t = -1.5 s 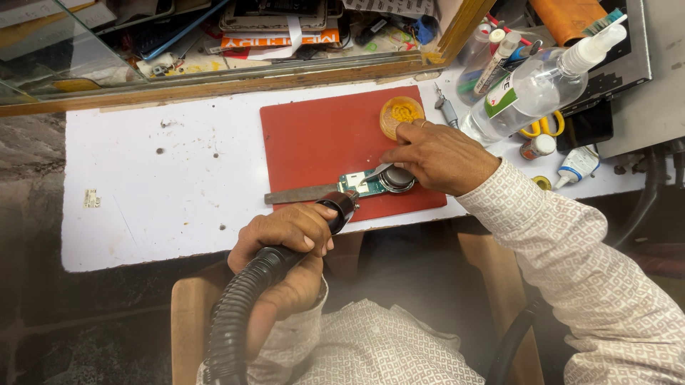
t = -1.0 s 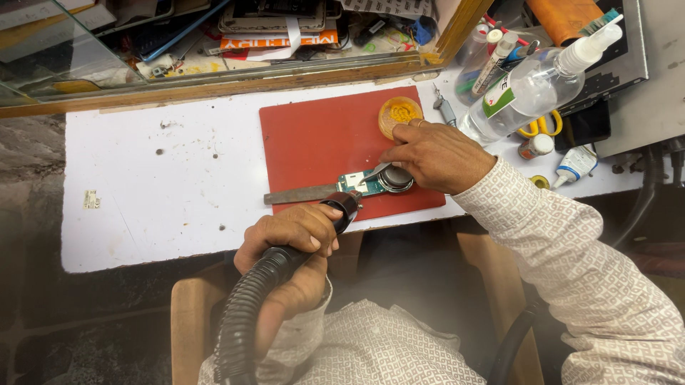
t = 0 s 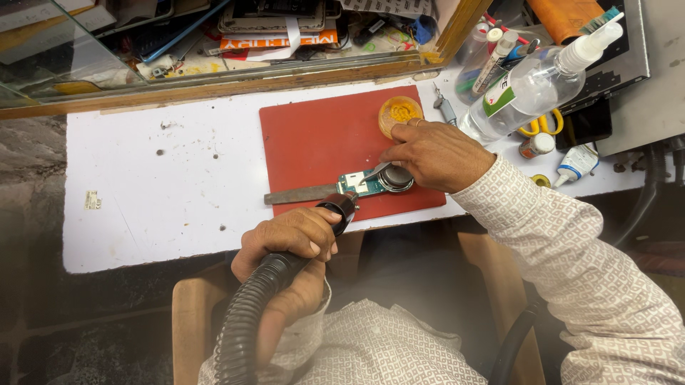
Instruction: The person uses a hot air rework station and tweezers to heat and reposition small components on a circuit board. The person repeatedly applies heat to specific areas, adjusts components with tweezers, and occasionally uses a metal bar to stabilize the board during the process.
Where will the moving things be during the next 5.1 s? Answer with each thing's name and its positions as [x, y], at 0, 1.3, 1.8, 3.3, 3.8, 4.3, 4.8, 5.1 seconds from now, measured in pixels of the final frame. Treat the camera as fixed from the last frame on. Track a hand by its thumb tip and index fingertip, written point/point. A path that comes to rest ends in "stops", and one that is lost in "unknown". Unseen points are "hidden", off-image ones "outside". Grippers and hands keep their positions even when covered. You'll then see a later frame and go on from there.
black hot air gun with ribbed hose: [334, 212] [334, 212] [333, 213] [342, 208] [344, 207] [349, 203] [342, 206] [340, 209]
left hand: [253, 334]/[307, 243] [258, 334]/[311, 244] [254, 332]/[307, 245] [274, 316]/[319, 240] [275, 314]/[322, 241] [281, 302]/[327, 231] [268, 332]/[318, 237] [266, 329]/[317, 240]

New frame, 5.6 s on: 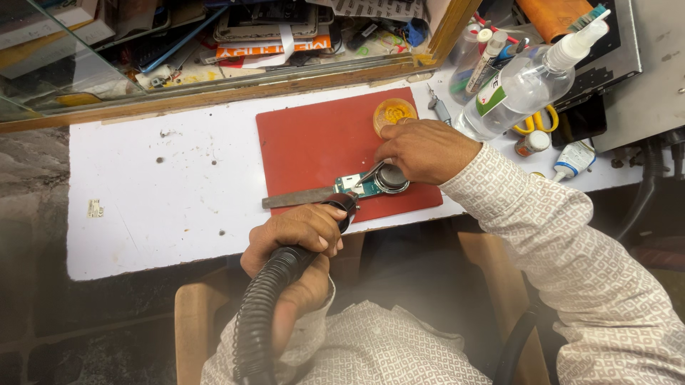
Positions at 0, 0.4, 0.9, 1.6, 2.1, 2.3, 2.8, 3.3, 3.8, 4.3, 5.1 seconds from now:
metal tweezers: [371, 171] [371, 171] [371, 172] [372, 170] [371, 170] [371, 170] [370, 171] [371, 170] [370, 170] [391, 189] [550, 302]
left hand: [270, 306]/[319, 237] [256, 334]/[308, 240] [272, 319]/[320, 235] [259, 341]/[309, 236] [283, 330]/[327, 234] [273, 325]/[319, 237] [277, 333]/[322, 236] [274, 334]/[319, 236] [271, 333]/[319, 237] [310, 236]/[316, 245] [250, 337]/[305, 233]
right hand: [395, 161]/[382, 160] [395, 160]/[382, 159] [393, 161]/[380, 161] [391, 160]/[382, 162] [390, 161]/[382, 164] [390, 162]/[383, 164] [391, 161]/[383, 164] [388, 159]/[384, 161] [389, 160]/[382, 162] [411, 191]/[407, 181] [570, 326]/[570, 325]

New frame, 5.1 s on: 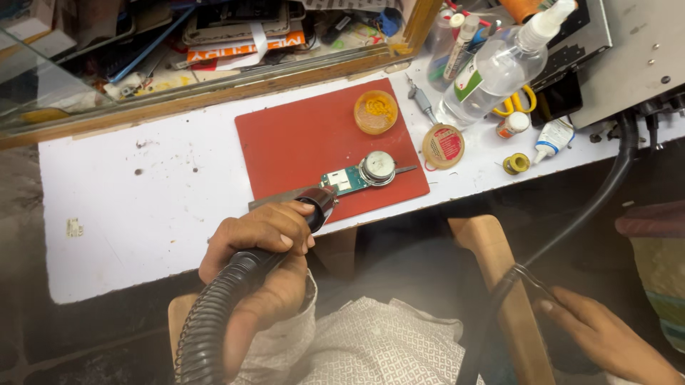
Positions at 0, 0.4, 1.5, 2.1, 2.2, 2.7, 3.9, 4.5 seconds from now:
metal tweezers: [538, 284] [644, 274] [496, 158] [481, 146] [488, 150] [519, 142] [483, 147] [483, 147]
left hand: [220, 347]/[278, 237] [224, 361]/[278, 241] [213, 345]/[261, 251] [216, 346]/[267, 250] [215, 348]/[268, 250] [226, 350]/[277, 249] [224, 357]/[275, 246] [223, 359]/[285, 244]
right hand: [559, 307]/[560, 306] [653, 267]/[618, 270] [646, 56]/[645, 50] [499, 137]/[491, 127] [511, 149]/[506, 141] [515, 152]/[525, 149] [596, 231]/[594, 229] [410, 291]/[406, 278]

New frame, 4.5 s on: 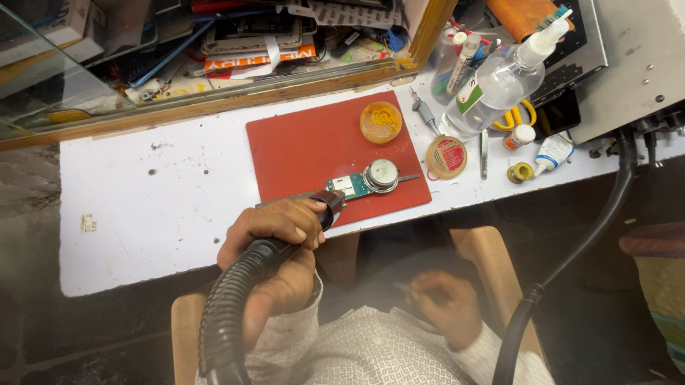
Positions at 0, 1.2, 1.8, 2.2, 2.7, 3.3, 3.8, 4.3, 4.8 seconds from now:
small scalpel blade: [401, 287] [350, 199] [348, 196] [350, 197] [348, 195] [350, 194] [350, 196] [351, 197] [356, 195]
left hand: [237, 330]/[294, 232] [230, 332]/[288, 231] [240, 334]/[290, 233] [239, 337]/[288, 234] [242, 336]/[291, 232] [252, 340]/[301, 229] [251, 338]/[299, 229] [254, 340]/[299, 230] [247, 338]/[299, 232]
right hand: [410, 290]/[406, 278] [357, 203]/[355, 202] [356, 199]/[355, 197] [360, 200]/[358, 201] [359, 197]/[360, 197] [358, 198]/[358, 199] [361, 202]/[358, 200] [359, 206]/[358, 203] [368, 202]/[365, 198]

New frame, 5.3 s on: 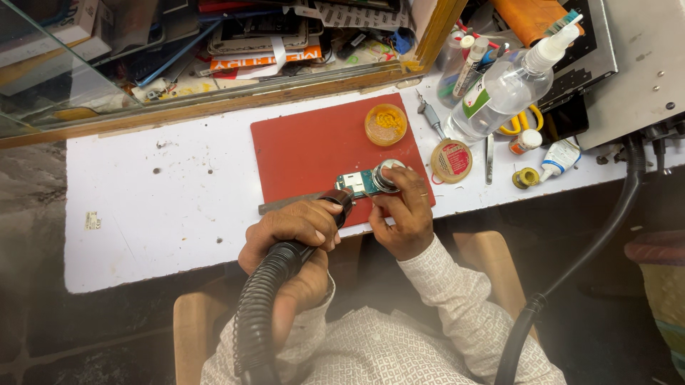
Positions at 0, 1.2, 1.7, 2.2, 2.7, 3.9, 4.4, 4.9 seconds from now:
small scalpel blade: [367, 195] [366, 195] hidden hidden hidden [364, 168] [361, 171] [360, 174]
left hand: [268, 328]/[313, 233] [269, 330]/[316, 232] [274, 338]/[318, 232] [284, 329]/[323, 229] [282, 325]/[320, 231] [246, 320]/[299, 227] stops
right hand: [380, 203]/[378, 198] [380, 196]/[379, 196] [378, 196]/[378, 194] [376, 196]/[376, 195] [375, 194]/[375, 193] [367, 159]/[365, 150] [363, 162]/[363, 154] [359, 164]/[359, 159]

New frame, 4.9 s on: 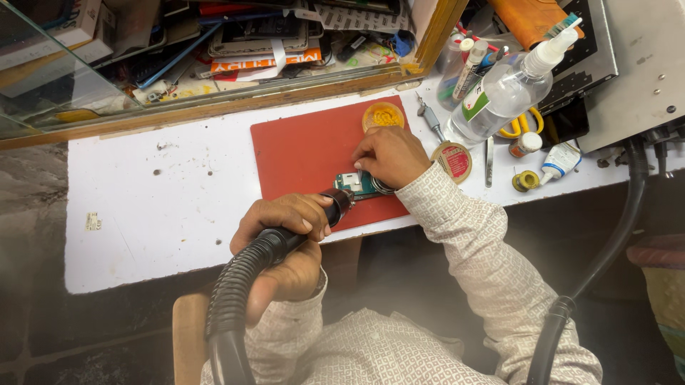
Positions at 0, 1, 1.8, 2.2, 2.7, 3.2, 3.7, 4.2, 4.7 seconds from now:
metal tweezers: [489, 160] [489, 160] [489, 160] [489, 160] [489, 160] [489, 160] [489, 160] [493, 146] [487, 157]
small scalpel blade: [359, 175] [359, 173] [359, 173] [358, 172] [349, 157] stops
left hand: [246, 319]/[299, 224] [269, 307]/[314, 215] [275, 317]/[317, 220] [270, 337]/[317, 231] [271, 322]/[315, 224] [270, 330]/[313, 233] [256, 321]/[304, 231] [260, 330]/[306, 235] [265, 323]/[309, 230]
right hand: [359, 165]/[359, 160] [380, 162]/[363, 160] [377, 166]/[361, 161] [378, 171]/[362, 161] [377, 172]/[367, 168] [410, 262]/[403, 246] [567, 220]/[569, 213] [491, 165]/[503, 146] [494, 176]/[490, 156]

